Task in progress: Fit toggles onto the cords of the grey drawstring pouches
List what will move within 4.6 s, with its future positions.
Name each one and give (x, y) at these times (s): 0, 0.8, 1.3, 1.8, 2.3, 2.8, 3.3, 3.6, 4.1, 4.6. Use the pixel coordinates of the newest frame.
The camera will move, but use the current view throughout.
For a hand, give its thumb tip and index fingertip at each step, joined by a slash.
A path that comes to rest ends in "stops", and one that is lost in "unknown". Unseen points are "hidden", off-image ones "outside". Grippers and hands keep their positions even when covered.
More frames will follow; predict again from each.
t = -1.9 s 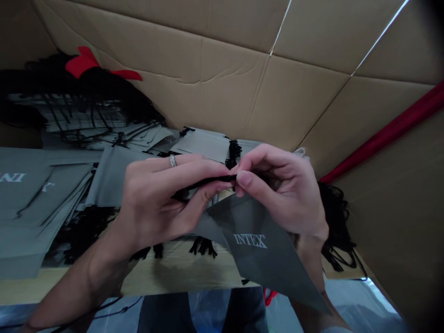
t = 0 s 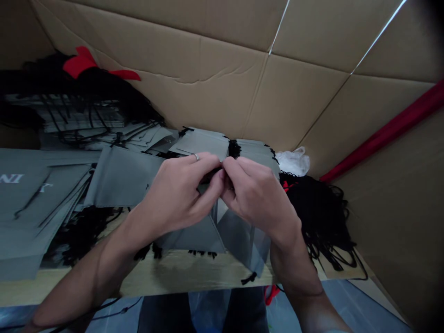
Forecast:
grey INTEX drawstring pouch: (255, 233) (257, 234) (250, 230) (256, 240) (247, 240) (236, 220) (250, 236) (238, 233) (240, 226) (236, 234)
grey INTEX drawstring pouch: (194, 231) (196, 238) (185, 247) (180, 269) (204, 240) (221, 256) (189, 246) (184, 258) (191, 247) (187, 255)
left hand: (221, 173)/(216, 186) (220, 166)/(219, 181) (226, 175)/(214, 192) (220, 191)/(207, 213) (242, 188)/(239, 185) (233, 171)/(225, 175) (223, 169)/(224, 160) (233, 185)/(235, 173) (235, 188)/(229, 179) (236, 195)/(228, 177)
right hand: (224, 171)/(222, 181) (242, 178)/(235, 180) (221, 176)/(225, 179) (221, 198)/(234, 200) (232, 216)/(228, 170) (225, 187)/(234, 180) (231, 192)/(239, 192) (233, 194)/(245, 197) (240, 185)/(255, 191) (237, 189)/(251, 192)

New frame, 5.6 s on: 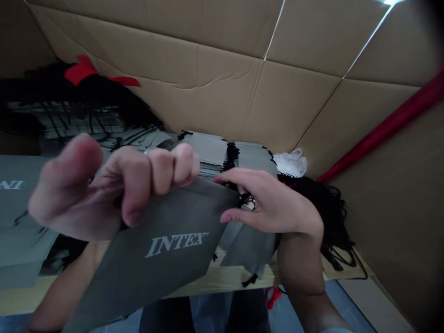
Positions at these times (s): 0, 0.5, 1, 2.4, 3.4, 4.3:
grey INTEX drawstring pouch: (260, 245) (247, 231) (241, 230) (240, 233) (236, 247) (256, 247)
grey INTEX drawstring pouch: (166, 248) (201, 199) hidden (205, 218) (202, 236) (202, 243)
right hand: (217, 215)/(217, 187) (226, 187)/(226, 181) (226, 187)/(231, 187) (237, 184)/(233, 185) (235, 179)/(234, 178) (230, 187)/(232, 183)

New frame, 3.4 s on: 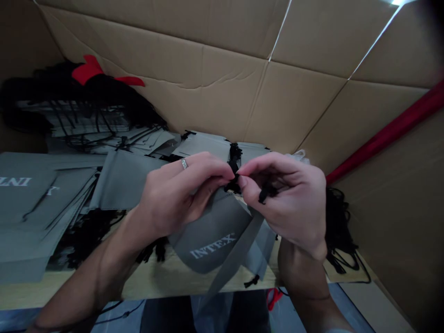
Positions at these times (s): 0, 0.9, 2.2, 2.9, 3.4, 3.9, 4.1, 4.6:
grey INTEX drawstring pouch: (241, 248) (262, 248) (250, 255) (249, 256) (243, 247) (252, 242) (246, 248) (239, 249)
grey INTEX drawstring pouch: (208, 236) (208, 243) (213, 235) (213, 229) (206, 221) (214, 240) (210, 224) (203, 250)
left hand: (225, 179)/(233, 182) (226, 180)/(230, 184) (225, 189)/(227, 193) (223, 194)/(228, 197) (223, 185)/(226, 188) (223, 190)/(231, 187) (224, 193)/(230, 195) (230, 186)/(223, 182)
right hand: (240, 179)/(240, 179) (236, 188)/(238, 184) (241, 190)/(238, 188) (240, 192)/(234, 193) (237, 187)/(234, 186) (237, 186)/(237, 182) (237, 189)/(234, 186) (234, 181)/(234, 178)

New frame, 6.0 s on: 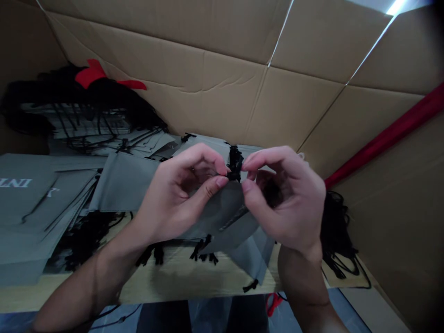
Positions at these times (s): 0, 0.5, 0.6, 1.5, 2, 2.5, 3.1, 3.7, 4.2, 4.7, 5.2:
grey INTEX drawstring pouch: (239, 231) (256, 242) (257, 240) (264, 244) (263, 243) (263, 253) (264, 262) (262, 247) (267, 249) (255, 249) (260, 255)
grey INTEX drawstring pouch: (215, 215) (209, 218) (207, 227) (197, 238) (196, 238) (198, 244) (203, 242) (209, 226) (211, 229) (209, 228) (210, 236)
left hand: (245, 185)/(227, 177) (237, 189)/(238, 180) (239, 190)/(239, 184) (237, 199)/(236, 193) (239, 201)/(238, 189) (243, 211)/(218, 175) (231, 210)/(221, 183) (235, 193)/(233, 186) (220, 192)/(232, 195) (222, 181)/(228, 190) unknown
right hand: (246, 181)/(247, 174) (242, 178)/(248, 170) (244, 178)/(250, 171) (246, 182)/(248, 167) (241, 189)/(239, 181) (222, 217)/(226, 195) (227, 209)/(232, 204) (241, 188)/(238, 192) (244, 191)/(244, 199) (243, 189)/(243, 192) (245, 184)/(242, 191)

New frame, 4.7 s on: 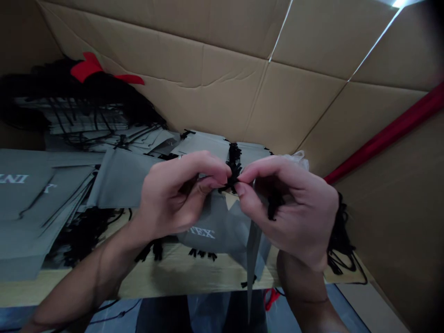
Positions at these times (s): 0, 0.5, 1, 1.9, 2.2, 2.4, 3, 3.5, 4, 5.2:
grey INTEX drawstring pouch: (253, 245) (258, 251) (256, 244) (261, 250) (262, 254) (254, 242) (262, 243) (263, 242) (262, 239) (258, 250)
grey INTEX drawstring pouch: (207, 224) (208, 232) (209, 240) (191, 241) (190, 248) (178, 253) (203, 230) (200, 245) (200, 241) (176, 255)
right hand: (242, 185)/(242, 188) (244, 180)/(240, 187) (252, 182)/(245, 195) (231, 208)/(234, 206) (233, 211)/(240, 211) (229, 211)/(234, 204) (239, 193)/(245, 194) (235, 194)/(240, 189) (231, 196)/(240, 190) (221, 222)/(231, 214)

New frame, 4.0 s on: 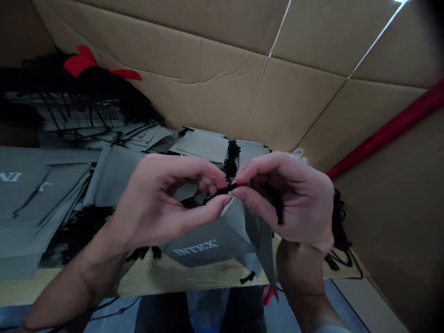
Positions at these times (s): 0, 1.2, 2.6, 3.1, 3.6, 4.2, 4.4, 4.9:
grey INTEX drawstring pouch: (262, 237) (258, 248) (256, 241) (268, 242) (262, 239) (261, 251) (270, 239) (262, 241)
grey INTEX drawstring pouch: (200, 239) (175, 254) (201, 226) (202, 230) (206, 220) (196, 244) (194, 241) (203, 233)
left hand: (230, 200)/(225, 195) (216, 205)/(205, 224) (227, 182)/(228, 183) (239, 188)/(230, 191) (227, 187)/(225, 189) (223, 201)/(217, 214) (227, 197)/(225, 201) (229, 191)/(224, 198)
right hand: (231, 194)/(240, 187) (221, 219)/(231, 211) (234, 181)/(233, 185) (222, 203)/(237, 197) (237, 181)/(234, 190) (232, 195)/(239, 207) (241, 180)/(236, 181) (242, 177)/(237, 188)

